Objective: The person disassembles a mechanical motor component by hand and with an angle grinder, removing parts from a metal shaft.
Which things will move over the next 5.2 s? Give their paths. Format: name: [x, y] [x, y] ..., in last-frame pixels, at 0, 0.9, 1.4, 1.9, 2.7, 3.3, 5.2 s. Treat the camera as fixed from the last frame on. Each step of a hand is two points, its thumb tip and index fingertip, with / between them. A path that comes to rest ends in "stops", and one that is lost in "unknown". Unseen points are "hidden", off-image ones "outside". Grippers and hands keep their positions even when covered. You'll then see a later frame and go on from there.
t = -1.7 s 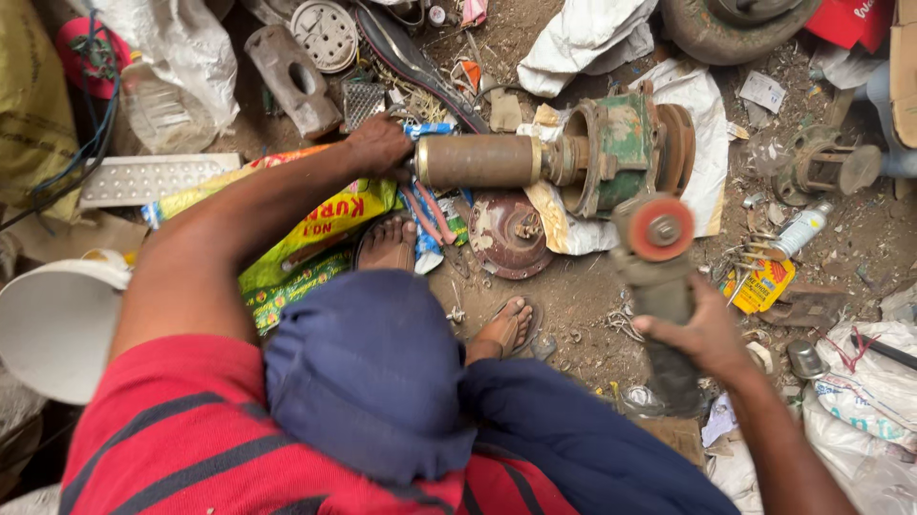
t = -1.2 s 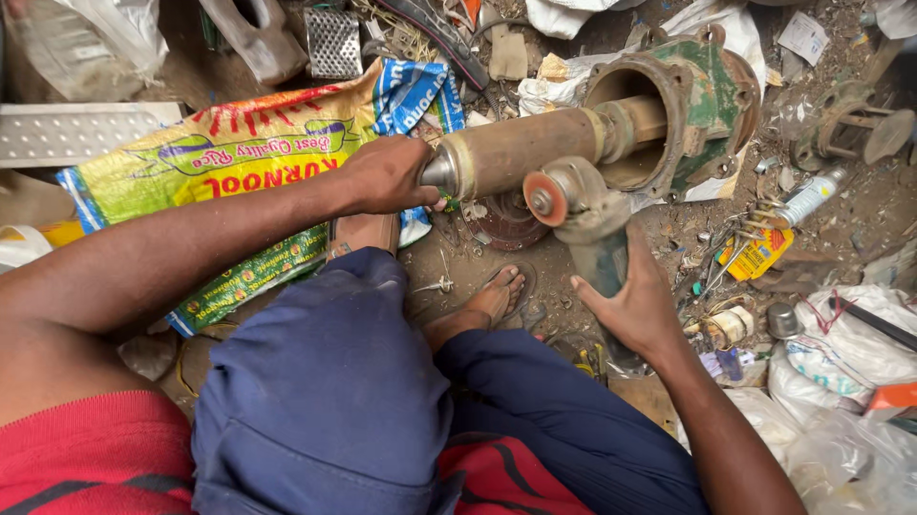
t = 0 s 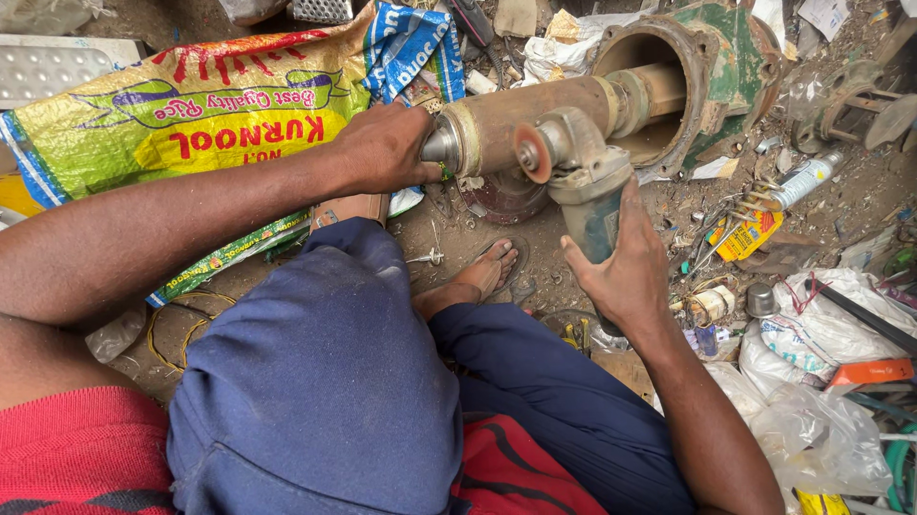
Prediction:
motor rotor shaft with green housing and rusty impeller: [630, 103] [634, 104] [606, 112] [603, 112] [578, 103] [577, 105] [599, 90]
angle grinder with red disc: [590, 207] [617, 202] [608, 240] [648, 253] [735, 285] [756, 277] [598, 235]
left hand: [434, 178]/[417, 146] [434, 178]/[417, 144] [417, 177]/[397, 144] [406, 155]/[394, 126] [382, 153]/[374, 121] [404, 164]/[378, 118] [412, 131]/[400, 75]
right hand: [568, 243]/[638, 170] [587, 235]/[664, 173] [588, 267]/[622, 212] [627, 287]/[640, 243] [709, 317]/[718, 276] [739, 297]/[737, 267] [594, 233]/[606, 221]

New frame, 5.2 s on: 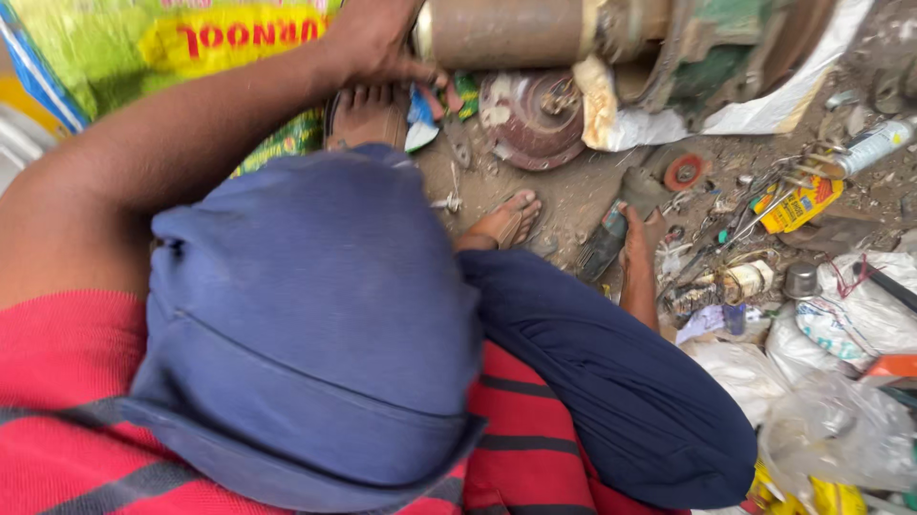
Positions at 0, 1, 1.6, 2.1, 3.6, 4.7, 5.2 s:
motor rotor shaft with green housing and rusty impeller: [630, 31] [666, 50] [669, 45] [642, 47] [644, 68] [646, 43] [592, 65]
angle grinder with red disc: [630, 212] [614, 251] stops
left hand: [438, 71]/[431, 18] [488, 139]/[482, 39] [473, 120]/[497, 22] [458, 100]/[460, 27] [538, 102]/[574, 36] [547, 111]/[583, 17] [576, 110]/[579, 30]
right hand: [625, 208]/[640, 199] [782, 111]/[829, 59] [779, 94]/[817, 51] [738, 117]/[791, 66] [758, 85]/[755, 57] [773, 108]/[780, 96] [663, 233]/[677, 218]

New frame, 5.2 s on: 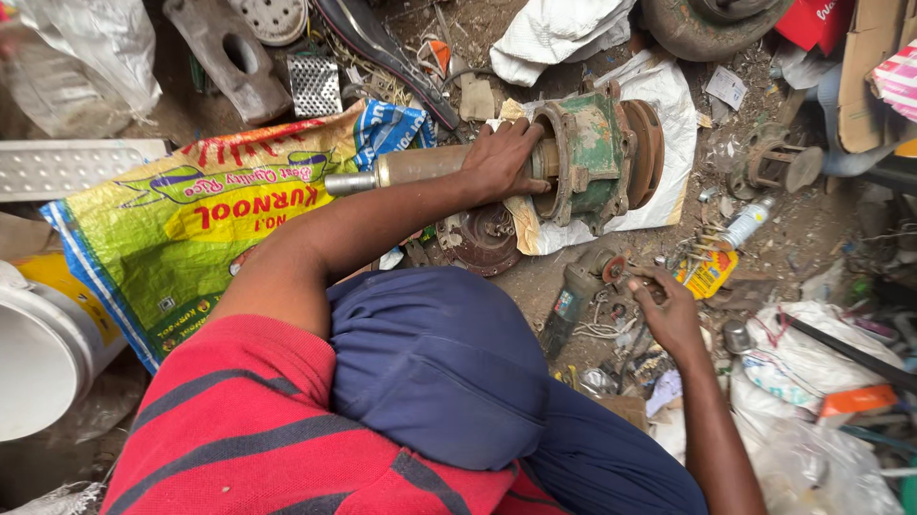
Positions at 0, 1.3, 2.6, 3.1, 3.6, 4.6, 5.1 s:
motor rotor shaft with green housing and rusty impeller: [552, 160] [554, 163] [567, 155] [562, 152] [565, 152] [560, 144] [566, 148]
left hand: [544, 195]/[538, 134] [539, 194]/[520, 156] [542, 193]/[535, 138] [536, 184]/[526, 139] [532, 188]/[530, 135] [535, 173]/[529, 123] [529, 185]/[521, 133]
right hand: [630, 286]/[638, 272] [613, 289]/[613, 273] [659, 150]/[671, 136] unknown

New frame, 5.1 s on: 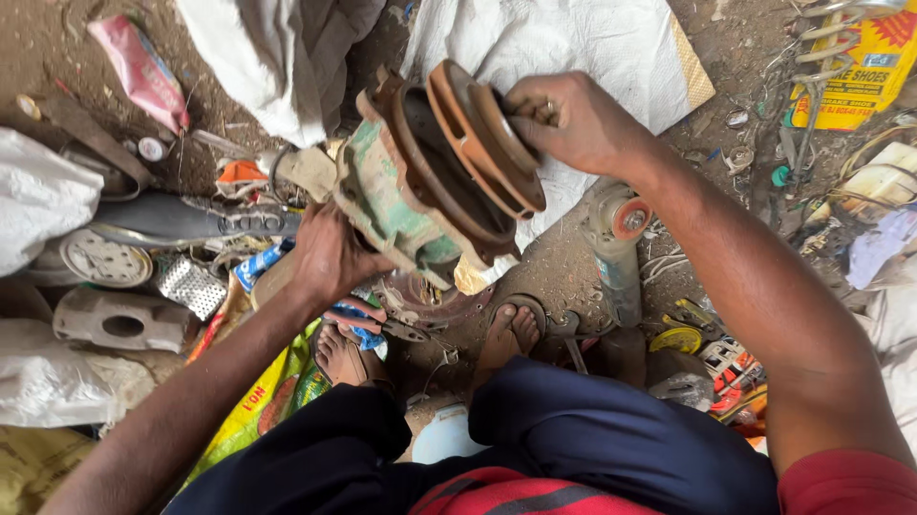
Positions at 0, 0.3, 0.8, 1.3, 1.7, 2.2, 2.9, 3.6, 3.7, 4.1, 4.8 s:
motor rotor shaft with green housing and rusty impeller: [408, 200] [423, 202] [393, 201] [392, 199] [389, 201] [391, 238] [477, 211] [524, 191] [483, 202] [527, 189] [466, 193]
left hand: [408, 265]/[366, 210] [397, 254]/[379, 220] [408, 263]/[368, 206] [415, 264]/[360, 195] [414, 257]/[362, 199] [408, 267]/[368, 205] [362, 221]/[330, 160] [378, 182]/[347, 145] [377, 181]/[347, 144] [374, 184]/[361, 137] [336, 138]/[336, 99]
right hand: [515, 126]/[507, 115] [527, 152]/[507, 136] [520, 149]/[502, 131] [530, 139]/[512, 128] [521, 133]/[504, 122] [512, 152]/[493, 128] [566, 160]/[561, 142] [565, 169]/[553, 165] [563, 167]/[550, 163] [578, 116]/[523, 110] [528, 155]/[496, 159]

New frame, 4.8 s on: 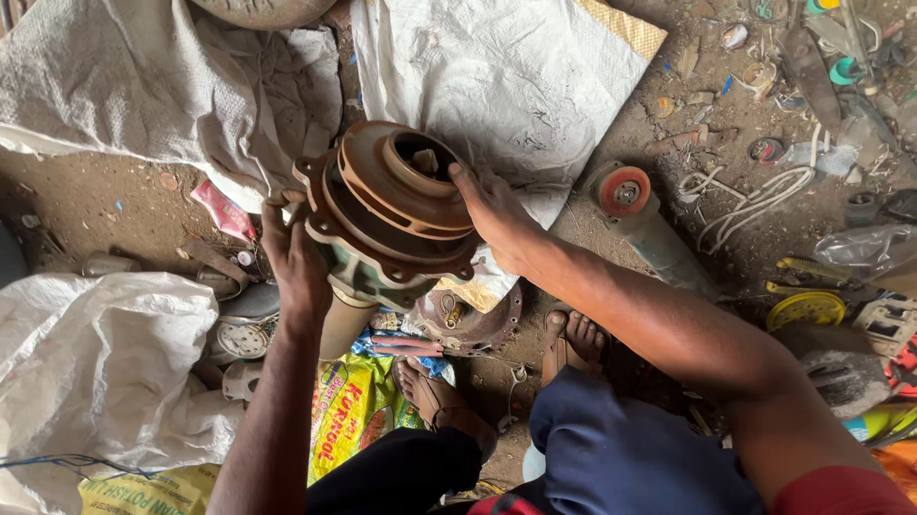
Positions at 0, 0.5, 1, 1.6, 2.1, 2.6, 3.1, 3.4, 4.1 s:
motor rotor shaft with green housing and rusty impeller: [384, 236] [419, 227] [425, 223] [416, 203] [422, 216] [443, 272] [379, 267] stops
left hand: [304, 223]/[296, 194] [360, 241]/[317, 185] [442, 242]/[375, 172] [440, 239]/[378, 176] [439, 232]/[380, 174] [450, 234]/[412, 211] [396, 356]/[357, 350] [399, 329]/[356, 321] [326, 282]/[285, 276]
right hand: [460, 167]/[452, 176] [496, 189]/[489, 191] [511, 168]/[478, 185] [516, 197]/[484, 159] [483, 241]/[481, 201] [594, 345]/[592, 320] [590, 394]/[585, 377] [581, 390]/[576, 374] [588, 352]/[582, 340]

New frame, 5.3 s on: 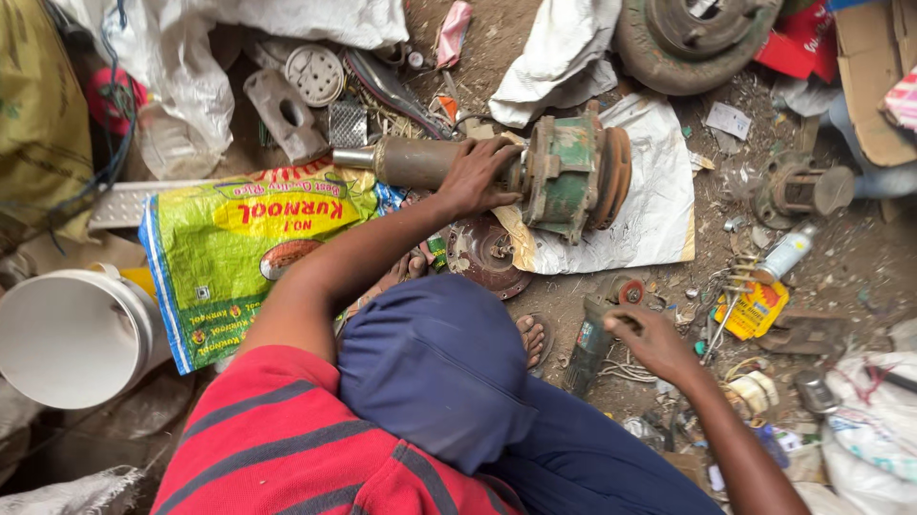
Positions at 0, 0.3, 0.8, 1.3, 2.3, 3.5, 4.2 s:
motor rotor shaft with green housing and rusty impeller: [530, 172] [534, 171] [539, 166] [539, 169] [541, 165] [552, 170] [552, 170]
left hand: [519, 202]/[520, 144] [523, 200]/[528, 147] [526, 198]/[525, 151] [523, 204]/[526, 151] [503, 213]/[538, 181] [542, 206]/[540, 138] [542, 198]/[540, 155]
right hand: [609, 325]/[609, 319] [574, 337]/[574, 328] [577, 318]/[580, 309] [576, 317]/[579, 309] [592, 316]/[595, 308] [597, 323]/[600, 314] [594, 327]/[598, 319]

